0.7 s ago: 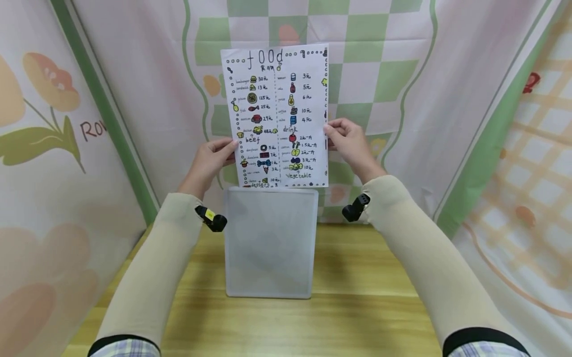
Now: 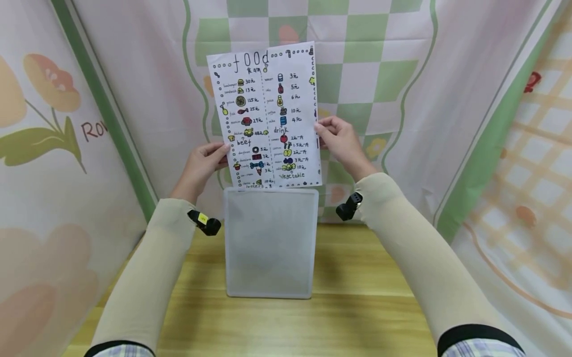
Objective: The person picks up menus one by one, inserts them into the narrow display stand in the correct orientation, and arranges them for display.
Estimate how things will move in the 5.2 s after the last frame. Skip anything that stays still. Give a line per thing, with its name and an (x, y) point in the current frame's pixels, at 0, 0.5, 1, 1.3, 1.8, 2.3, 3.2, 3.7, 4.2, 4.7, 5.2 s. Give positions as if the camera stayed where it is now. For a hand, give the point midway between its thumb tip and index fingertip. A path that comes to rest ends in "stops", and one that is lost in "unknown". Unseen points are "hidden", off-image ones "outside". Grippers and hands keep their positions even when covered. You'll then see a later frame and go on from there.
hand-drawn paper food menu: (271, 121) (271, 121) (271, 121) (271, 124) (270, 123) (270, 125) (270, 128) stops

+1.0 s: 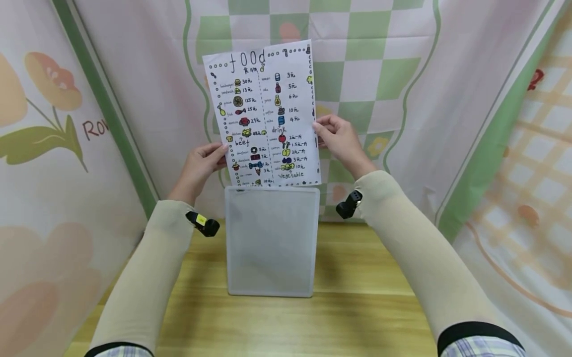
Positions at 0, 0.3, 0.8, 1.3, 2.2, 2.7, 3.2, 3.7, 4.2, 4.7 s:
hand-drawn paper food menu: (269, 121) (268, 123) (268, 123) (268, 125) (268, 128) stops
left hand: (241, 145) (241, 145) (241, 145) (242, 144) (241, 145) (241, 145) (241, 147) (241, 146) (238, 138) (234, 117)

